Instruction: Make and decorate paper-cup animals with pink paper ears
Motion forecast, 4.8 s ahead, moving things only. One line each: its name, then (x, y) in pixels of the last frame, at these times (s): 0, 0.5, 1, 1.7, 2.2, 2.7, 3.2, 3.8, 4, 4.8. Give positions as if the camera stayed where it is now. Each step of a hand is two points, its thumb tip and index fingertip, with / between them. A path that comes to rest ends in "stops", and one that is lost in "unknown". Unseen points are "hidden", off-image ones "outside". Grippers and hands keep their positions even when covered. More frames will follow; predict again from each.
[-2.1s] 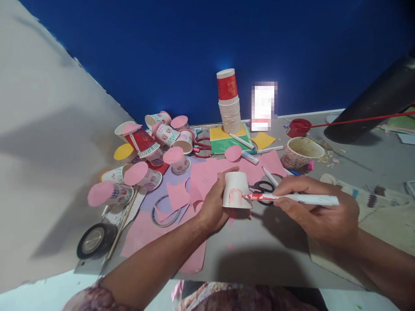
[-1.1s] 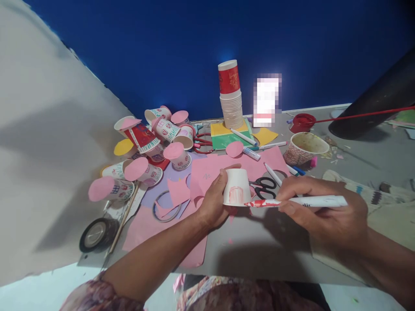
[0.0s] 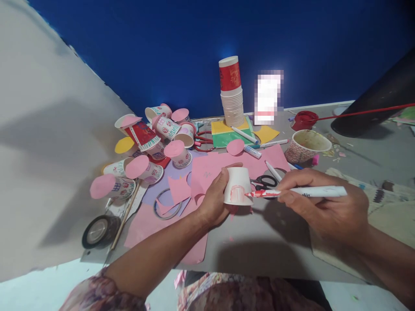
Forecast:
white paper cup with pink drawings: (238, 187) (240, 192) (240, 194) (241, 193) (241, 194) (241, 194) (243, 187) (240, 183) (234, 176) (254, 185)
white marker with red tip: (297, 193) (300, 198) (295, 209) (293, 214) (294, 208) (305, 195) (318, 161) (328, 135) (330, 138) (336, 139)
left hand: (227, 162)/(242, 163) (229, 167)/(242, 167) (234, 171)/(243, 172) (233, 171)/(242, 173) (235, 170)/(243, 173) (233, 171)/(243, 173) (235, 182)/(240, 163) (252, 201)/(237, 162) (248, 192)/(231, 158) (254, 207)/(248, 164)
right hand: (283, 189)/(281, 199) (283, 197)/(280, 199) (276, 205)/(274, 213) (272, 212)/(273, 218) (275, 203)/(274, 209) (280, 191)/(281, 193) unknown

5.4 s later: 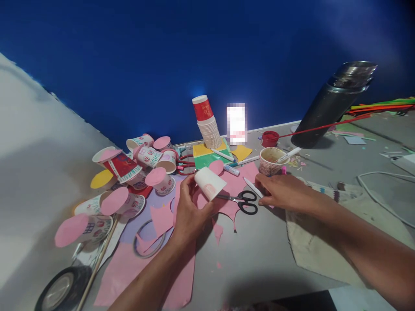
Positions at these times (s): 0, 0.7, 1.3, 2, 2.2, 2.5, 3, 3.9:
white paper cup with pink drawings: (209, 183) (220, 192) (228, 202) (230, 205) stops
white marker with pink end: (257, 191) (264, 182) (267, 180) (265, 185) stops
left hand: (218, 199)/(199, 176) (225, 212)/(212, 179) (226, 222)/(222, 186) (230, 225)/(226, 189) stops
right hand: (263, 199)/(260, 190) (265, 183)/(252, 184) (257, 179)/(254, 181) (255, 185)/(254, 188) stops

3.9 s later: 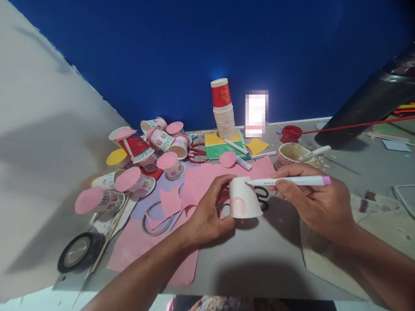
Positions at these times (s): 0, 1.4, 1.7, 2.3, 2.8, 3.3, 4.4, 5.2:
white marker with pink end: (289, 181) (293, 179) (296, 176) (298, 177) (299, 181) stops
right hand: (275, 180)/(274, 183) (281, 175)/(277, 180) (284, 174)/(279, 178) (285, 174)/(280, 178) (285, 178)/(282, 183) stops

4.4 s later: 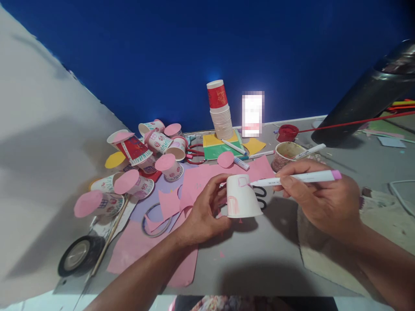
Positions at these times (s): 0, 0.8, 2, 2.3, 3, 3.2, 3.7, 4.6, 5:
white paper cup with pink drawings: (243, 196) (245, 199) (244, 199) (245, 199) (243, 198) (243, 198) (244, 198) (241, 188) (262, 207)
white marker with pink end: (295, 179) (294, 179) (298, 180) (294, 184) (297, 180) (300, 179) (297, 180) (282, 184) (287, 176)
left hand: (242, 225)/(235, 181) (241, 221)/(238, 182) (242, 224)/(237, 182) (243, 223)/(239, 183) (241, 225)/(235, 182) (239, 223)/(235, 182) (240, 224)/(235, 183) (245, 224)/(225, 179) (231, 214)/(233, 173)
right hand: (280, 176)/(277, 183) (278, 176)/(276, 183) (281, 178)/(279, 186) (277, 181)/(275, 188) (280, 177)/(279, 185) (284, 175)/(281, 184) (281, 177)/(279, 186) (265, 186)/(263, 181) (268, 185)/(268, 177)

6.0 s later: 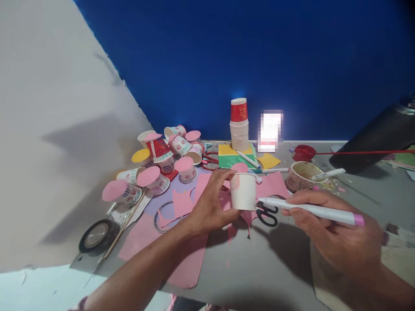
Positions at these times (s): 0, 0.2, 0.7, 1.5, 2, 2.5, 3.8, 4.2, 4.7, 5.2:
white marker with pink end: (311, 210) (301, 214) (298, 214) (296, 216) (298, 215) (304, 212) (300, 220) (300, 221) (310, 219) (309, 218)
left hand: (241, 210)/(240, 175) (241, 212)/(242, 179) (244, 215)/(244, 181) (245, 217)/(244, 182) (241, 216)/(245, 182) (243, 215)/(243, 179) stops
right hand: (290, 205)/(287, 207) (283, 210)/(280, 209) (280, 208)/(276, 209) (279, 211)/(275, 212) (280, 210)/(278, 211) (286, 208)/(282, 208) (281, 214)/(277, 216) (282, 217)/(278, 218) (289, 213)/(286, 214) (287, 212)/(285, 214)

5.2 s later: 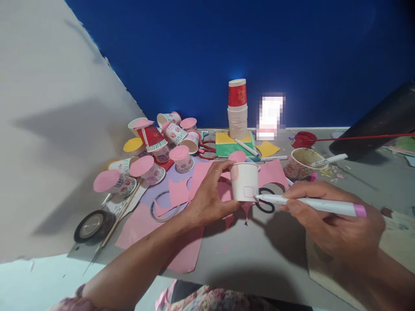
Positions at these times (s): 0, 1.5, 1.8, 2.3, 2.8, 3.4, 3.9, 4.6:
white paper cup with pink drawings: (244, 181) (246, 184) (247, 185) (247, 185) (247, 186) (248, 187) (246, 185) (254, 198)
white marker with pink end: (310, 204) (308, 204) (310, 203) (306, 206) (308, 203) (304, 205) (317, 199) (300, 182)
left hand: (244, 201)/(240, 166) (242, 203)/(242, 168) (241, 204)/(242, 170) (242, 203)/(244, 170) (242, 203)/(244, 170) (245, 206)/(245, 173) (243, 203)/(243, 170) (250, 221)/(251, 173)
right hand: (287, 199)/(285, 201) (287, 195)/(285, 201) (288, 195)/(287, 199) (284, 199)/(283, 206) (285, 196)/(284, 201) (283, 199)/(280, 202) (290, 195)/(286, 192) (282, 184)/(279, 175)

